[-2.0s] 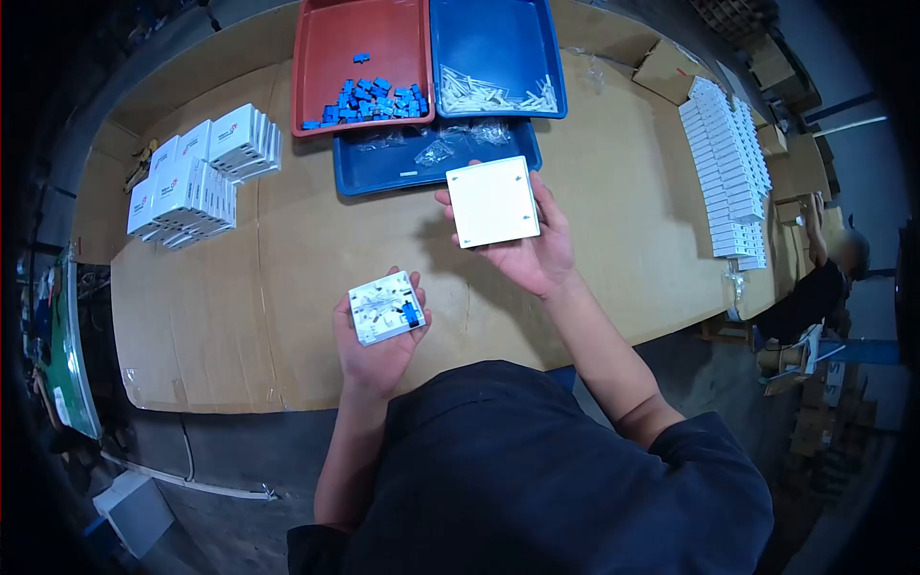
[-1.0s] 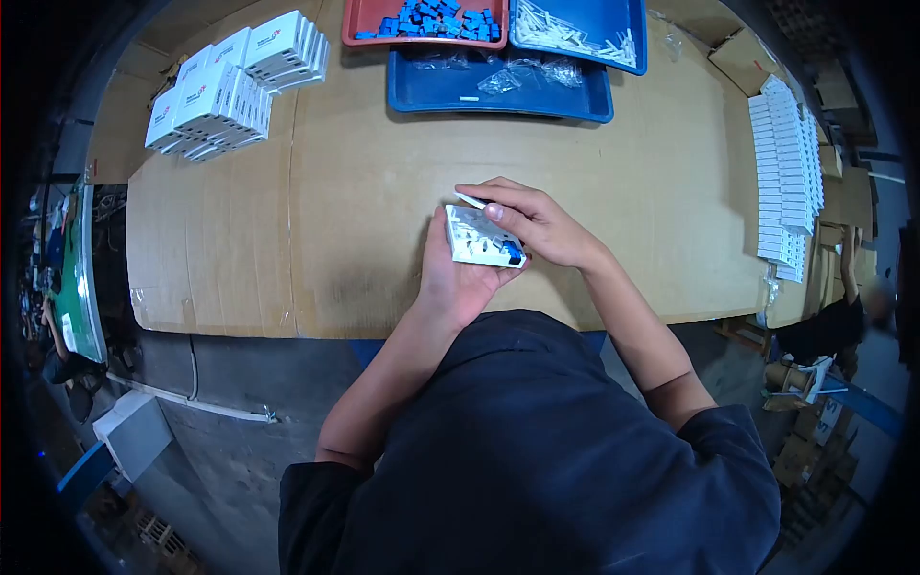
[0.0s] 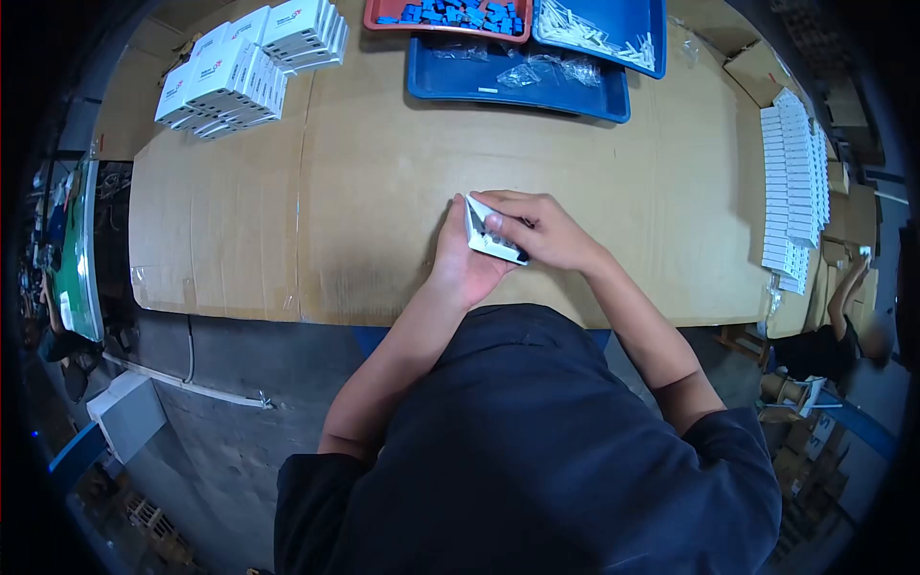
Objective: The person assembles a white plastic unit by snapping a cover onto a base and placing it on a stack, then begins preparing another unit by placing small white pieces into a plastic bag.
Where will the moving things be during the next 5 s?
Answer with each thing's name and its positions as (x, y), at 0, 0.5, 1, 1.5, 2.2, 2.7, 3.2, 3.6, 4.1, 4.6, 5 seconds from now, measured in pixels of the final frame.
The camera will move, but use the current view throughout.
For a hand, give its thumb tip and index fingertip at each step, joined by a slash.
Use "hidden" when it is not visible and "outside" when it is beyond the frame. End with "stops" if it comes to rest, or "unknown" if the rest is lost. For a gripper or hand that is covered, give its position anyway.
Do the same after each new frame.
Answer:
white plastic cover with logo: (494, 220) (501, 232) (523, 195) (505, 194) (492, 206) (489, 197) (488, 200) (489, 201) (484, 201) (484, 203) (484, 217)
right hand: (491, 221)/(474, 200) (497, 264)/(483, 203) (553, 192)/(502, 173) (519, 201)/(487, 179) (496, 203)/(470, 191) (493, 192)/(469, 189) (488, 199)/(467, 190) (487, 199)/(469, 199) (483, 199)/(463, 190) (479, 200)/(463, 197) (484, 220)/(466, 198)

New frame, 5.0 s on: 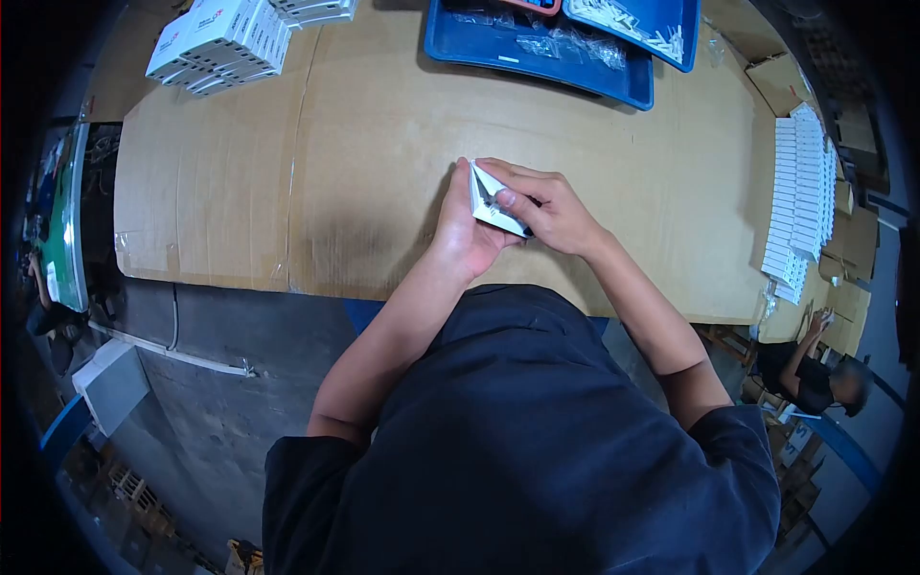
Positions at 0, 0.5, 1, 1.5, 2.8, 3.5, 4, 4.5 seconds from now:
white plastic base with blue connector: (494, 208) (492, 213) (493, 207) (495, 221) (497, 200) (486, 213) (479, 226) (518, 199)
white plastic cover with logo: (499, 191) (507, 200) (520, 199) (521, 208) (514, 174) (497, 193) (500, 210) (524, 216)
left hand: (462, 159)/(508, 164) (464, 159)/(509, 166) (469, 145)/(527, 150) (463, 151)/(534, 148) (449, 154)/(518, 148) (443, 163)/(504, 158) (430, 163)/(501, 147) (529, 219)/(523, 154)
right hand: (499, 195)/(480, 169) (505, 215)/(488, 171) (511, 251)/(503, 171) (507, 270)/(498, 178) (515, 194)/(484, 152) (495, 213)/(470, 171) (497, 270)/(466, 188) (568, 185)/(544, 141)

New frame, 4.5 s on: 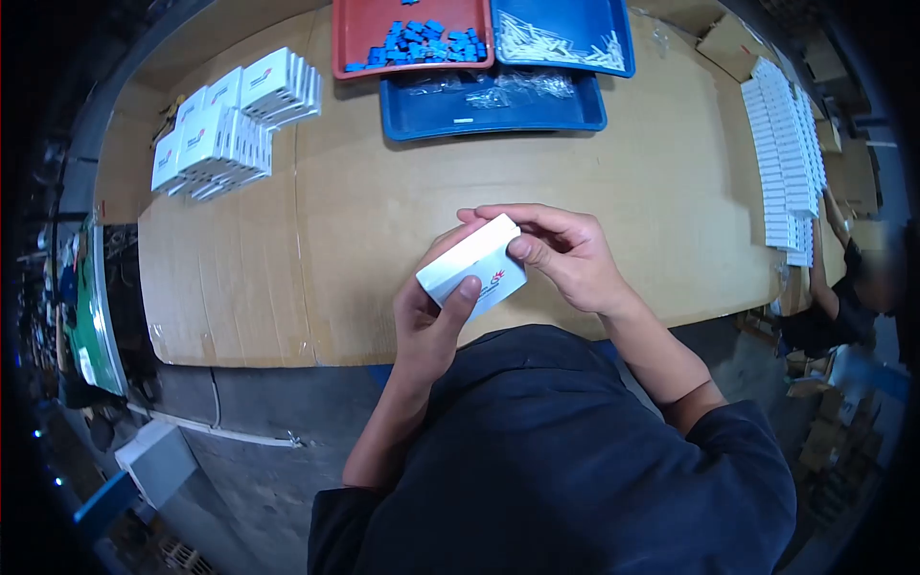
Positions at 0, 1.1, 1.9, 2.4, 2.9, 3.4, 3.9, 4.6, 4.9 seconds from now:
white plastic base with blue connector: (470, 263) (490, 235) (516, 261) (517, 263) (513, 265) (521, 255) (516, 244) (477, 281) (539, 292)
white plastic cover with logo: (479, 276) (495, 252) (519, 277) (521, 278) (515, 279) (517, 269) (524, 240) (490, 282) (546, 269)
left hand: (478, 280)/(470, 222) (472, 259)/(449, 204) (515, 290)/(498, 234) (513, 296)/(508, 248) (513, 298)/(507, 245) (503, 284)/(494, 254) (493, 282)/(477, 219) (464, 276)/(466, 226) (544, 317)/(469, 237)
right hand: (510, 240)/(484, 206) (510, 261)/(504, 227) (530, 289)/(523, 242) (535, 293)/(526, 246) (532, 290)/(525, 246) (522, 283)/(516, 248) (539, 215)/(524, 202) (532, 269)/(512, 277) (566, 304)/(562, 271)

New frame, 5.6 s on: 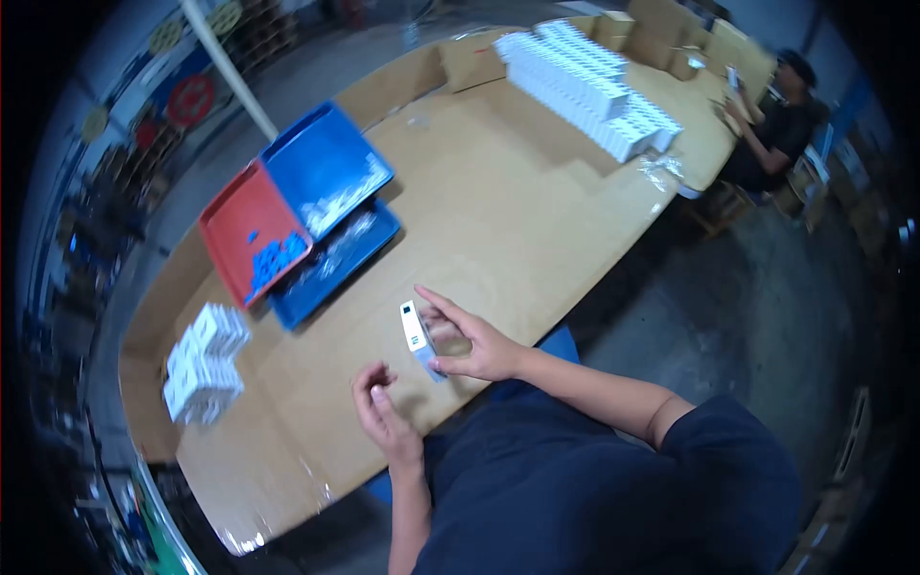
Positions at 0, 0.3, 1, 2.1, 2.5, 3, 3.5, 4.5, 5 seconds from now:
white plastic base with blue connector: (420, 338) (551, 282) (651, 94) hidden hidden hidden hidden hidden hidden
white plastic cover with logo: (427, 338) (552, 278) (652, 91) hidden hidden hidden hidden hidden hidden
white plastic box with logo: (174, 360) (174, 360) (174, 360) (174, 360) (174, 360) (174, 360) (174, 360) (162, 355) (121, 336)
left hand: (385, 382)/(382, 370) (439, 371)/(446, 383) (500, 325)/(478, 303) (492, 321)/(470, 304) (472, 333)/(459, 321) (340, 434)/(342, 436) (304, 445)/(289, 449) (304, 442)/(291, 445) (312, 442)/(299, 445)
right hand: (437, 364)/(421, 300) (566, 261)/(551, 263) (657, 84)/(656, 88) (657, 66)/(658, 63) (535, 204)/(527, 195) (404, 374)/(412, 370) (190, 321)/(198, 312) (161, 355)/(167, 342) (127, 319)/(124, 310)

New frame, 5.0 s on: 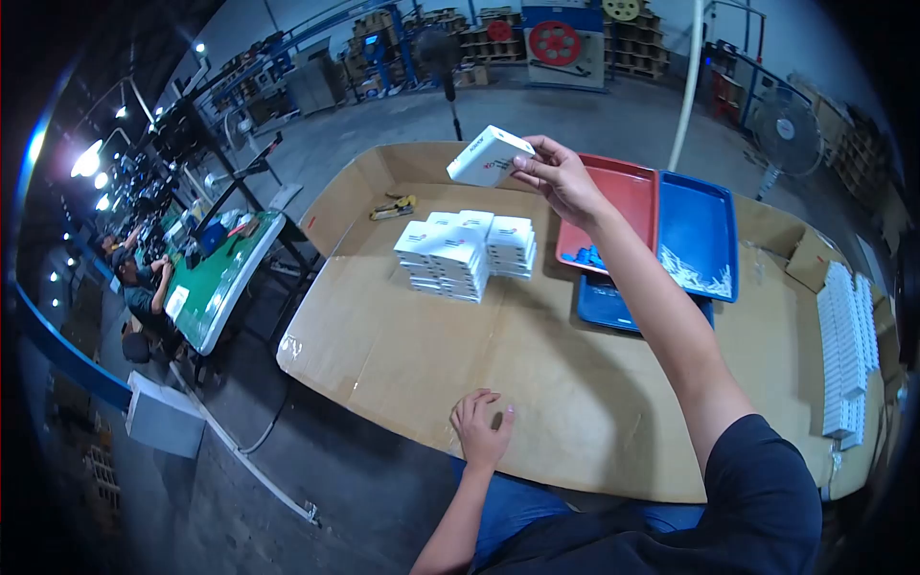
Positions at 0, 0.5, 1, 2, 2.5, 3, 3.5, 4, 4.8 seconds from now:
white plastic box with logo: (489, 158) (644, 369) (637, 464) (634, 491) (631, 477) (626, 473) (626, 471) stops
left hand: (511, 410)/(497, 400) (514, 409)/(511, 404) (643, 456)/(646, 435) (631, 474)/(644, 473) (629, 462)/(640, 462) (622, 460)/(633, 459) (621, 457)/(632, 457) (621, 461)/(612, 430) (626, 477)/(615, 436)
right hand: (518, 159)/(515, 148) (652, 375)/(639, 372) (652, 473)/(653, 465) (622, 517)/(645, 469) (628, 505)/(642, 458) (628, 498)/(636, 456) (634, 494)/(638, 453) (620, 481)/(625, 449) (622, 489)/(632, 458)

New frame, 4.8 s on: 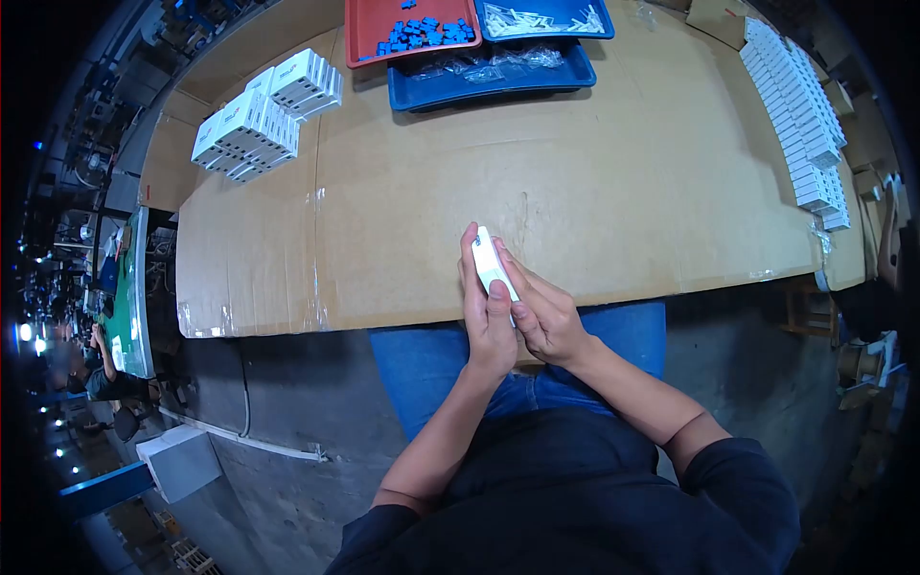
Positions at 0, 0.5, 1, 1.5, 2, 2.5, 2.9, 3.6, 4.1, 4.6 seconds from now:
white plastic box with logo: (493, 269) (495, 273) (485, 272) (485, 283) (484, 299) (481, 302) (482, 304) (481, 271) (514, 290) (524, 301)
left hand: (492, 283)/(471, 228) (496, 290)/(474, 236) (485, 282)/(462, 226) (505, 311)/(457, 233) (497, 341)/(462, 251) (472, 329)/(468, 257) (474, 326)/(472, 263) (487, 307)/(448, 234) (479, 265)/(522, 256) (494, 279)/(538, 267)
right hand: (508, 303)/(504, 253) (513, 304)/(507, 258) (515, 292)/(500, 250) (491, 303)/(489, 256) (486, 311)/(488, 261) (489, 313)/(488, 269) (493, 313)/(488, 271) (516, 274)/(495, 256) (507, 338)/(502, 261) (513, 355)/(519, 273)

